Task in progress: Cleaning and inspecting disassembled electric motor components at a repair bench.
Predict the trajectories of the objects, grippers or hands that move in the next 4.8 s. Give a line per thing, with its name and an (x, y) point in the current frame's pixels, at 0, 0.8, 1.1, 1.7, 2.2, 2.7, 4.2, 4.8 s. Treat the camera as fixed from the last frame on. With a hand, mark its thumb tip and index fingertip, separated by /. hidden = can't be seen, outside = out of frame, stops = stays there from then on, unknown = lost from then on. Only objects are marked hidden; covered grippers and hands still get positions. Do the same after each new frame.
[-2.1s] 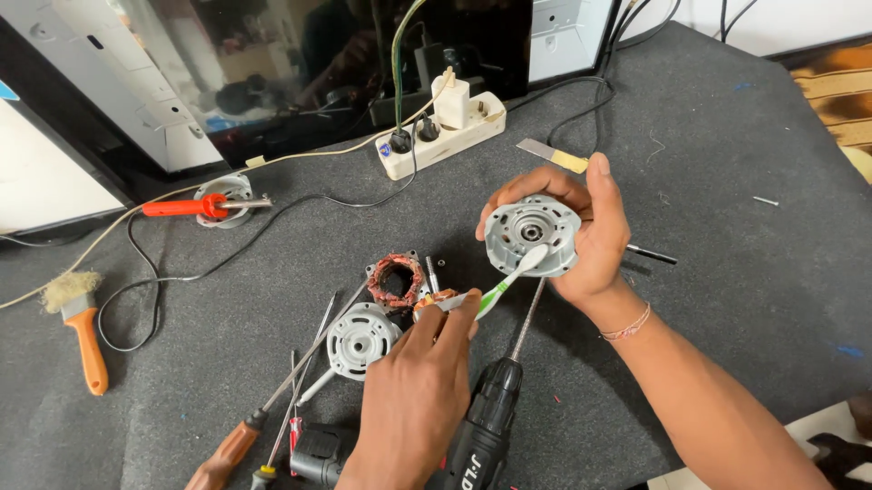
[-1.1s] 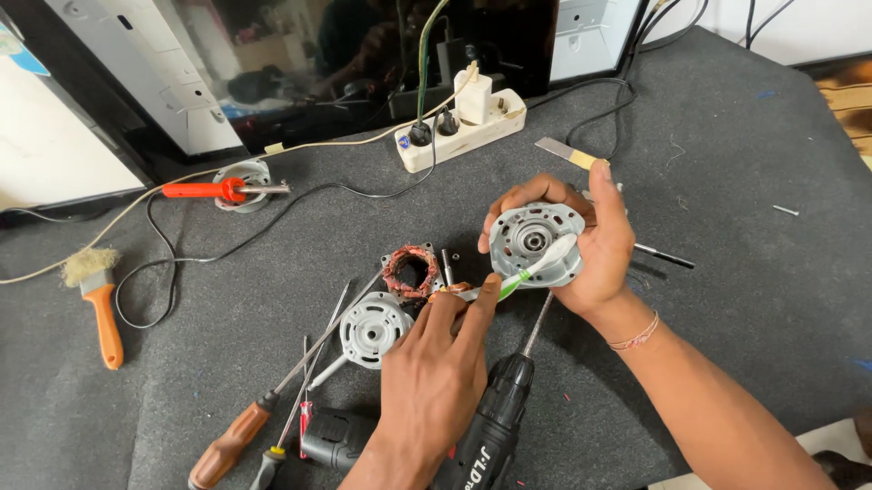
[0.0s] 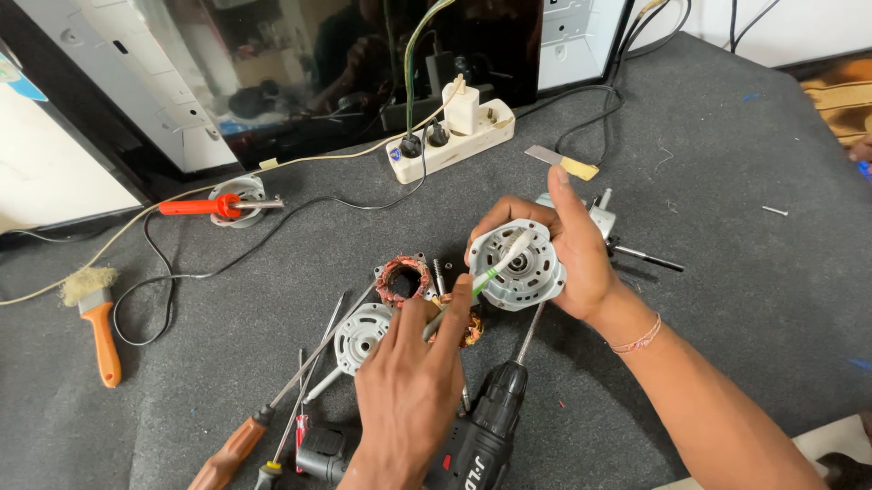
silver motor end cover: (516, 264) (518, 259) (518, 259) (528, 248) (531, 252) (527, 253) (533, 239) (530, 239)
green and white toothbrush: (481, 282) (475, 278) (480, 279) (482, 279) (463, 276) (476, 283) (485, 289) (482, 288)
left hand: (442, 326)/(463, 277) (439, 325)/(455, 276) (445, 319)/(459, 276) (462, 323)/(462, 277) (428, 321)/(442, 272) (454, 310)/(457, 276) (461, 317)/(458, 305) (458, 314)/(456, 297)
right hand: (562, 171)/(484, 238) (563, 172)/(487, 235) (565, 173)/(487, 233) (576, 174)/(504, 218) (580, 179)/(499, 225) (579, 184)/(501, 227) (588, 169)/(514, 208) (579, 172)/(508, 208)

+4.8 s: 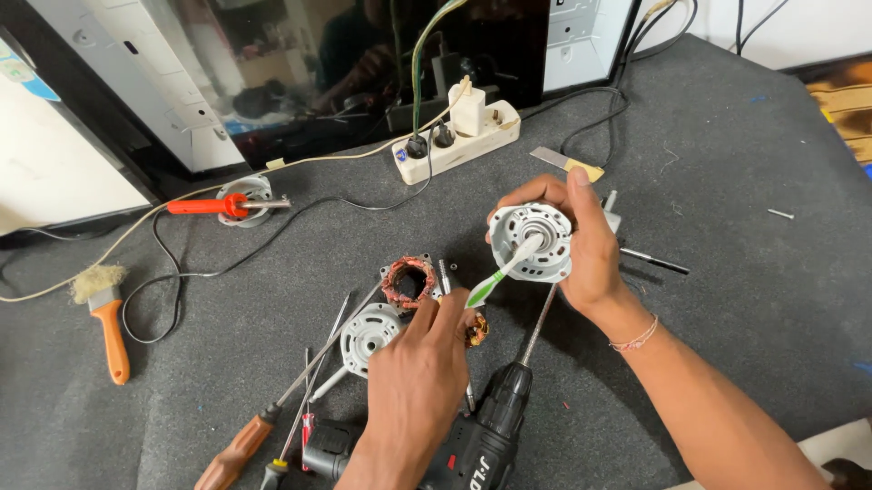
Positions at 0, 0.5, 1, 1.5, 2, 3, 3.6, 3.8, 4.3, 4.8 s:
silver motor end cover: (531, 241) (531, 241) (524, 253) (509, 255) (496, 260) (501, 261) (524, 260) (548, 239) (610, 180) (550, 199)
green and white toothbrush: (484, 290) (492, 304) (451, 279) (459, 277) (451, 272) (469, 267) (481, 300) (481, 340) (383, 387) (383, 387)
metal blade with yellow taped handle: (565, 163) (565, 163) (565, 163) (565, 163) (565, 163) (565, 163) (565, 163) (565, 163) (565, 163) (475, 196)
left hand: (460, 316)/(458, 299) (471, 336)/(470, 316) (463, 312)/(457, 320) (453, 312)/(445, 296) (449, 300)/(443, 265) (458, 296)/(461, 265) (482, 336)/(475, 301) (472, 367)/(472, 337) (434, 276)/(430, 260) (472, 190)/(478, 188)
right hand: (579, 175)/(509, 211) (581, 175)/(512, 210) (559, 176)/(494, 220) (537, 185)/(476, 219) (521, 222)/(471, 227) (526, 230)/(486, 222) (549, 235)/(505, 223) (578, 215)/(533, 203) (666, 135)/(610, 135) (605, 157)/(549, 156)

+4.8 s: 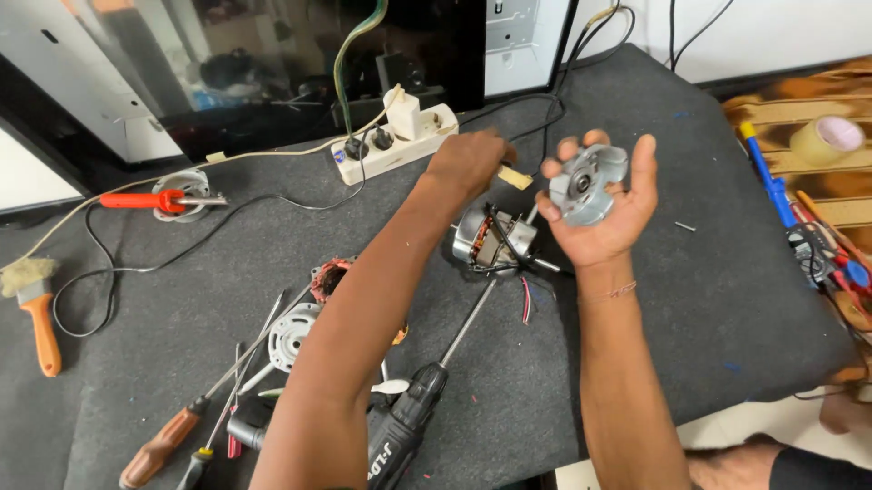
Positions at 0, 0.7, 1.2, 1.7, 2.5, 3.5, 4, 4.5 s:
silver motor end cover: (587, 185) (533, 213) (490, 230) (492, 253) (493, 263) stops
metal blade with yellow taped handle: (505, 173) (456, 202) (414, 232) (447, 239) (463, 249) (469, 251) (489, 253) (486, 249)
left hand: (495, 163)/(500, 161) (441, 208)/(462, 196) (421, 227)/(408, 197) (454, 236)/(456, 211) (465, 250)/(477, 230) (468, 250)/(476, 225) (479, 255)/(490, 233) (474, 246)/(487, 227)
right hand: (654, 144)/(596, 138) (585, 159)/(520, 174) (528, 192)/(479, 185) (531, 221)/(477, 210) (516, 229)/(468, 212) stops

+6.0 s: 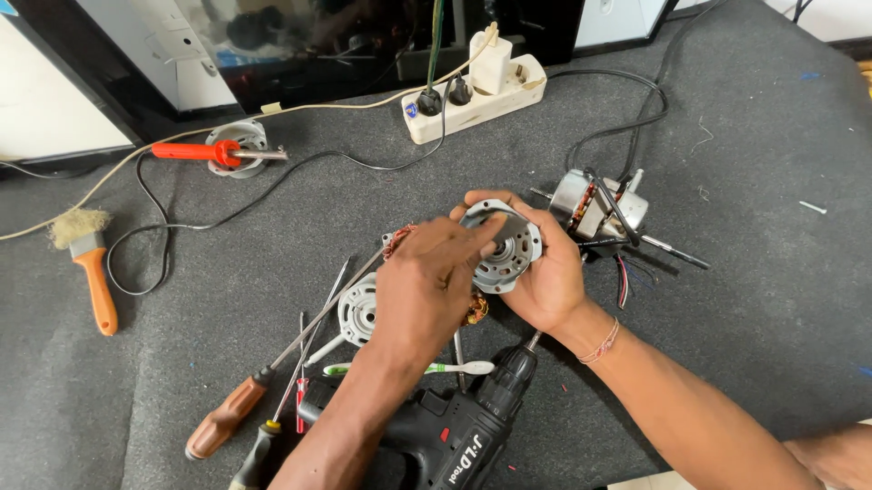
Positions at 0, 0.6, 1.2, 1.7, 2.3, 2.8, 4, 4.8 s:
right hand: (522, 206)/(471, 188) (521, 205)/(469, 188) (520, 206)/(468, 194) (522, 205)/(471, 195) (525, 202)/(473, 194) (520, 201)/(481, 199) (517, 198)/(474, 205) (516, 201)/(474, 210)

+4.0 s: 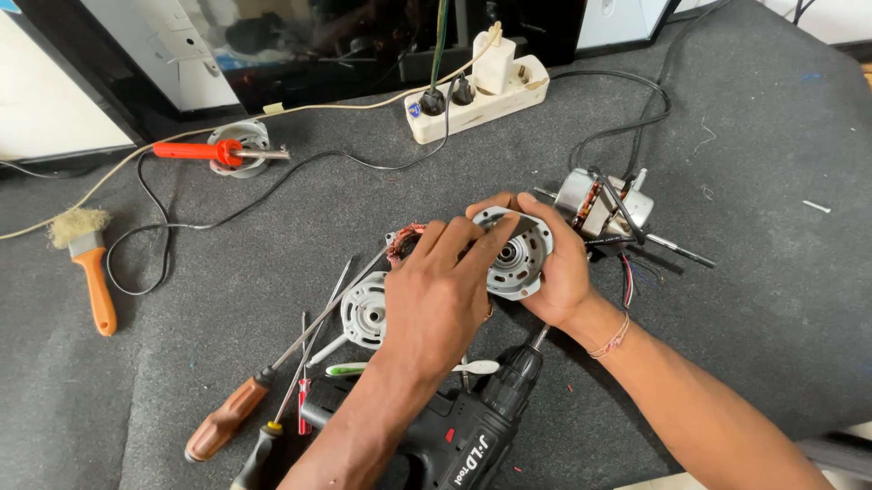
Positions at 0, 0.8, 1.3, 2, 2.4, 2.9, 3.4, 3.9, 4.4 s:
metal blade with yellow taped handle: (518, 227) (518, 237) (520, 234) (523, 237) (488, 217) (495, 237) (502, 238) (511, 240) (507, 234)
left hand: (474, 246)/(512, 224) (479, 255)/(513, 232) (480, 252)/(518, 231) (486, 252)/(522, 236) (468, 231)/(488, 208) (497, 250)/(499, 219) (496, 252)/(505, 230) (496, 251)/(512, 245) (488, 243)/(505, 235)

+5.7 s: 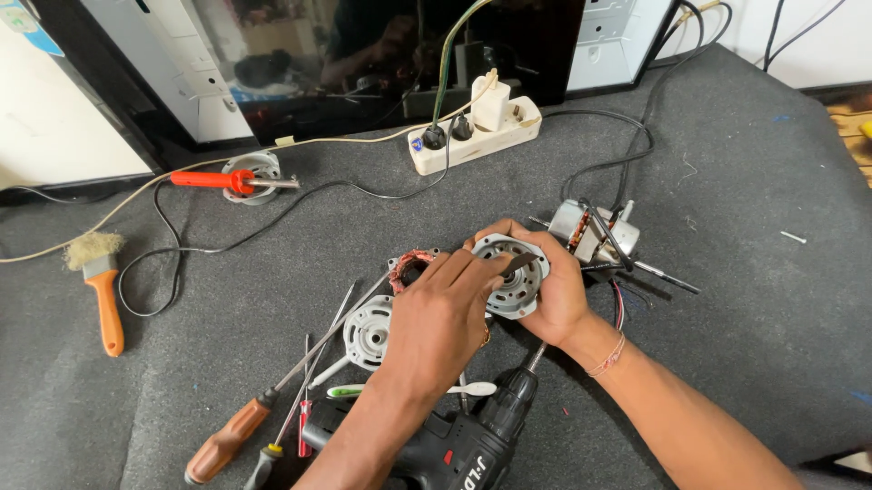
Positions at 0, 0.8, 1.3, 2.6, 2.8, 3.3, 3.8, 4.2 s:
metal blade with yellow taped handle: (510, 267) (474, 252) (470, 254) (475, 276) (472, 271) stops
left hand: (496, 273)/(509, 269) (473, 262)/(472, 250) (469, 263)/(466, 253) (475, 265)/(464, 261) (468, 261)/(459, 259) (477, 261)/(466, 257) stops
right hand: (521, 232)/(483, 233) (525, 230)/(486, 227) (526, 235)/(479, 226) (516, 236)/(461, 229) (511, 239)/(461, 225) (528, 268)/(469, 220) (531, 264)/(469, 219) (537, 260)/(470, 214)

